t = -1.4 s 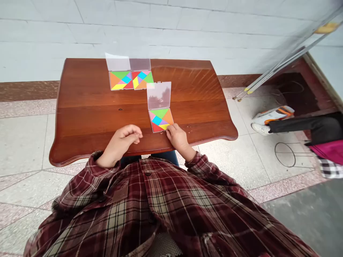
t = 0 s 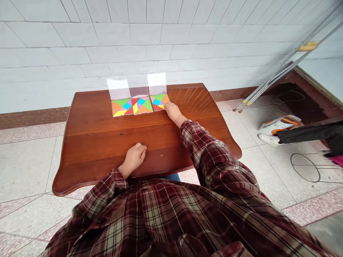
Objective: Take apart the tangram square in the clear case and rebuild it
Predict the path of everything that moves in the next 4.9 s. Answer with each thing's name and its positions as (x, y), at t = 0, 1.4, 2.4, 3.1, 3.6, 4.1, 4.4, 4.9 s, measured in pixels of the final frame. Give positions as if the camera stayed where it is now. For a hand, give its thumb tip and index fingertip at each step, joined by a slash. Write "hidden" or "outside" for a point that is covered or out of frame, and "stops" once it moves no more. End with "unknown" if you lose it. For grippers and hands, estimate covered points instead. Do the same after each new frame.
clear tangram case: (159, 97) (159, 99) (146, 97) (148, 97) (149, 98) stops
clear tangram case: (121, 102) (121, 102) (127, 101) (130, 101) stops
clear tangram case: (140, 99) (145, 125) (146, 137) (146, 137) (146, 137) (146, 137) (147, 139) (147, 147)
small purple triangle: (139, 106) (143, 133) (145, 146) (145, 146) (145, 146) (145, 146) (146, 149) (147, 159)
blue square piece: (141, 101) (146, 128) (147, 140) (147, 140) (147, 140) (147, 140) (148, 143) (148, 152)
yellow parallelogram piece: (135, 109) (139, 136) (141, 151) (141, 151) (141, 151) (141, 151) (142, 154) (142, 163)
small pink triangle: (145, 99) (150, 124) (152, 136) (152, 136) (152, 136) (152, 136) (153, 138) (153, 146)
large green triangle: (148, 104) (153, 132) (155, 144) (155, 144) (155, 144) (155, 144) (156, 147) (155, 155)
large orange triangle: (143, 110) (151, 139) (150, 153) (150, 153) (150, 153) (150, 153) (152, 155) (152, 166)
medium red triangle: (134, 101) (138, 128) (139, 141) (139, 141) (139, 141) (139, 141) (140, 143) (140, 152)
left hand: (144, 150)/(146, 151) (150, 146)/(150, 145) (120, 110)/(121, 109) (121, 109)/(123, 109) (121, 109)/(125, 109) (132, 125)/(132, 123) (136, 136)/(137, 135) (134, 143)/(135, 142)
right hand: (167, 108)/(165, 110) (166, 110)/(163, 112) (155, 109)/(154, 111) (155, 109)/(154, 111) (156, 110)/(154, 112) (159, 122)/(157, 121) (157, 138)/(155, 135) (155, 155)/(150, 151)

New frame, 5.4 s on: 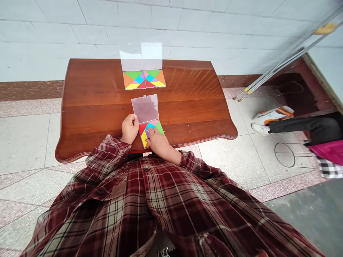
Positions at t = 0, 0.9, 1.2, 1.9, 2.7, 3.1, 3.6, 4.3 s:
small purple triangle: (148, 133) (171, 124) stops
blue square piece: (151, 126) (151, 126) (151, 126) (151, 126) (151, 128) (178, 115) (180, 119) (180, 119)
right hand: (147, 140)/(149, 132) (169, 124)/(170, 125) (171, 122)/(172, 120) (160, 129)/(157, 126) (150, 132)/(150, 127) (176, 118)/(176, 116) (151, 132)/(150, 127) (144, 137)/(145, 133)

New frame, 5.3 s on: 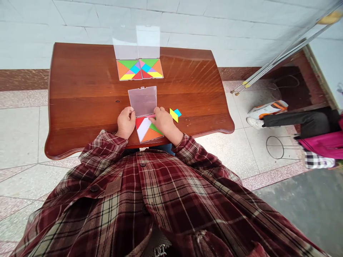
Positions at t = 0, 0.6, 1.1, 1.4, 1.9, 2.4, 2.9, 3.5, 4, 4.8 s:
small pink triangle: (152, 116) (149, 115) (146, 118) (143, 120) (142, 123) (159, 112) (167, 111) (177, 111) stops
large green triangle: (154, 128) (154, 128) (154, 128) (154, 128) (154, 128) (154, 128) (154, 128) (154, 128) (156, 127) (184, 105)
right hand: (150, 118)/(154, 114) (151, 115)/(152, 114) (150, 116)/(148, 116) (147, 119)/(143, 118) (143, 125)/(142, 120) (160, 115)/(161, 116) (169, 118)/(166, 114) (159, 129)/(149, 125) (155, 124)/(154, 125) (187, 104)/(188, 103)

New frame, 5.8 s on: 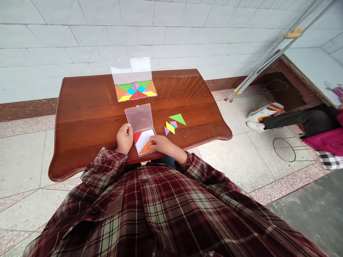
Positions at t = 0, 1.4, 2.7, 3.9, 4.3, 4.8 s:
large orange triangle: (147, 148) (176, 121) stops
medium red triangle: (137, 136) (137, 136) (144, 143) (151, 131) stops
right hand: (148, 148)/(152, 146) (148, 138)/(144, 134) (143, 148)/(144, 140) (153, 133)/(153, 129) stops

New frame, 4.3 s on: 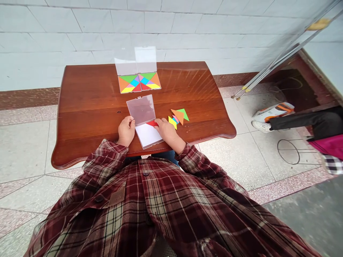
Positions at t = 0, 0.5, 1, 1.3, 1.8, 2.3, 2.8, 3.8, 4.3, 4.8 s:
large orange triangle: (179, 116) (179, 116) (179, 116) (179, 112) (180, 111) (149, 136) (154, 137) stops
right hand: (155, 126)/(156, 123) (156, 127)/(156, 123) (187, 113)/(188, 110) (177, 117)/(182, 111) (182, 113)/(182, 110) (155, 134)/(154, 137) (155, 131)/(151, 133) (155, 137)/(149, 132) (157, 134)/(151, 135) (160, 133)/(153, 131)

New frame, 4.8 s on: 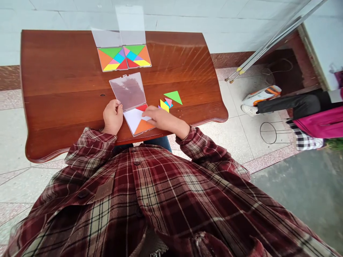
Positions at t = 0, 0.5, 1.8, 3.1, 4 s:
large green triangle: (174, 96) (174, 96) (172, 94) (132, 123) (133, 125)
right hand: (150, 120)/(143, 118) (147, 125)/(139, 127) (175, 99)/(176, 90) (138, 119)/(136, 121) (173, 101)/(170, 101)

